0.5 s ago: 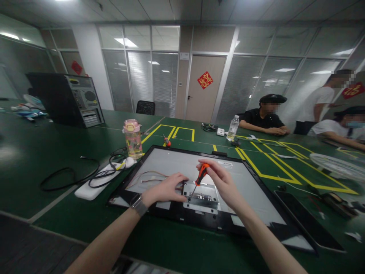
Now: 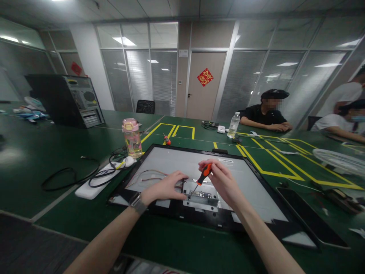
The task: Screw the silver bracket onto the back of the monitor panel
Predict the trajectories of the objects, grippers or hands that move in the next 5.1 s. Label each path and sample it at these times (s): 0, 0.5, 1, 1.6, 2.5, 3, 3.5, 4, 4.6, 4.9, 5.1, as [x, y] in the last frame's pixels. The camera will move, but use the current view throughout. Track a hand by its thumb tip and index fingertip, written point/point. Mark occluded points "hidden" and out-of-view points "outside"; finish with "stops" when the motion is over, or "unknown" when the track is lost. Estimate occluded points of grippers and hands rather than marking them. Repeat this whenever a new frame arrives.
right hand: [212, 166]/[205, 165] [211, 169]/[206, 169] [211, 168]/[204, 164] [212, 167]/[205, 163] [210, 169]/[203, 162] [209, 170]/[204, 164] [208, 169]/[204, 160] [205, 172]/[203, 164] stops

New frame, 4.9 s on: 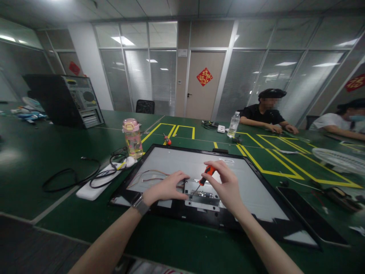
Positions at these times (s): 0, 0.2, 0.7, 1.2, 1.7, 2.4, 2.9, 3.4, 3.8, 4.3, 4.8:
right hand: [204, 173]/[204, 165] [206, 173]/[206, 159] [212, 168]/[206, 161] [208, 174]/[205, 166] [209, 171]/[205, 159] [209, 171]/[204, 165] [207, 172]/[205, 159] [210, 170]/[206, 158] [208, 172]/[205, 165] [211, 171]/[205, 166] [211, 171]/[206, 165]

